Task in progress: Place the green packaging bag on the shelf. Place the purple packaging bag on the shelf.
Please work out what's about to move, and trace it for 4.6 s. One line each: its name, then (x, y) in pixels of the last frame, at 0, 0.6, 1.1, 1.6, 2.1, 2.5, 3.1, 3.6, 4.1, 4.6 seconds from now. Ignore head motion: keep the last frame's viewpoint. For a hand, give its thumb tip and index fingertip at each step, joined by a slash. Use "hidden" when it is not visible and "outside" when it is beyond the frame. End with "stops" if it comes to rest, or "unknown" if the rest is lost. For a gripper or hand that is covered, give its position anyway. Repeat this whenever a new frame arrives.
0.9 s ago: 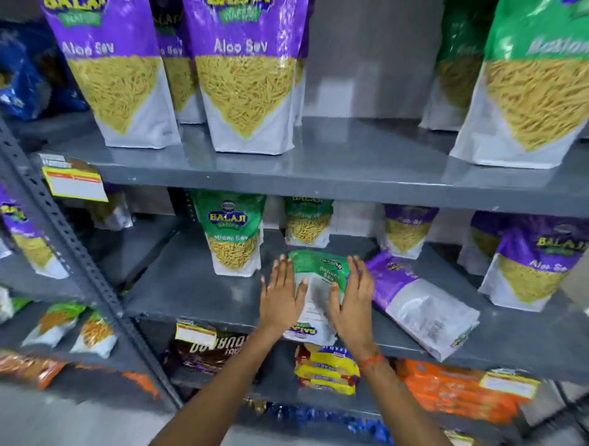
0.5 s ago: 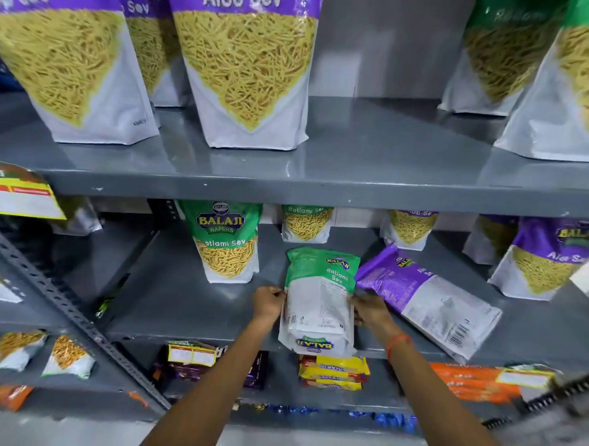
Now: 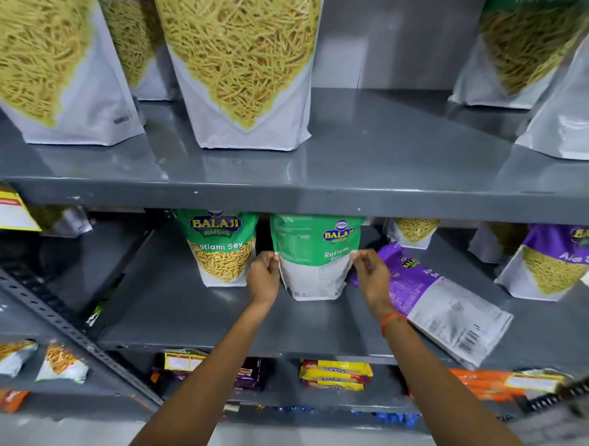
green Ratlami Sev bag: (315, 255) (314, 262) (325, 261) (318, 249) stops
purple Aloo Sev bag: (440, 304) (440, 304) (440, 304) (438, 297) (439, 305) (443, 265) (450, 267) (443, 261) (467, 252) (467, 252)
left hand: (273, 259)/(275, 260) (329, 292)/(302, 269) (310, 281)/(308, 269) (374, 292)/(351, 266) (425, 324)/(429, 326) (414, 280)/(418, 283) (481, 298)/(434, 278) (433, 280)/(419, 264) (540, 288)/(520, 254) (530, 297)/(514, 282)
right hand: (356, 258)/(355, 260) (349, 300)/(343, 299) (338, 300)/(350, 269) (395, 287)/(404, 266) (459, 283)/(464, 295) (483, 260)/(475, 256) (479, 313)/(481, 309) (450, 293)/(468, 268) (550, 286)/(567, 267) (565, 292)/(566, 271)

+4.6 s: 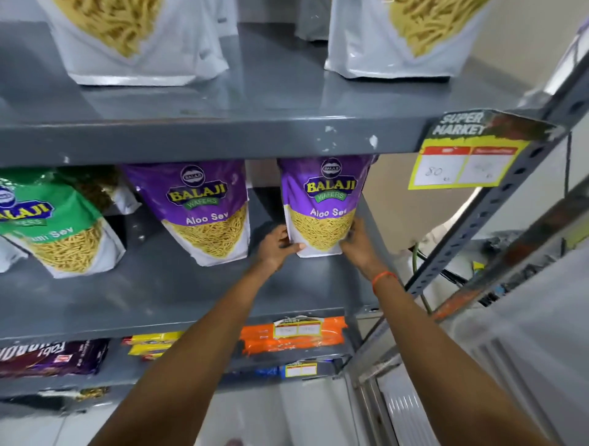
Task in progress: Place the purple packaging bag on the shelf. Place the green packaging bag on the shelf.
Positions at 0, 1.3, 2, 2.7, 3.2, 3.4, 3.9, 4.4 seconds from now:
green Ratlami Sev bag: (48, 223) (48, 223) (48, 223) (48, 223) (48, 223) (71, 217) (50, 264) outside
purple Aloo Sev bag: (201, 210) (201, 210) (215, 239) (219, 242) (261, 249) stops
purple Aloo Sev bag: (323, 204) (354, 253) stops
left hand: (301, 249)/(295, 235) (241, 273)/(182, 241) (187, 300)/(186, 278) (184, 313)/(181, 285) (23, 273)/outside (51, 272)/(42, 251) (17, 325)/(26, 312) outside
right hand: (333, 240)/(342, 219) (270, 286)/(267, 267) (225, 301)/(240, 275) (215, 310)/(242, 278) (80, 274)/(101, 239) (90, 263)/(112, 237) (58, 320)/(85, 288) outside

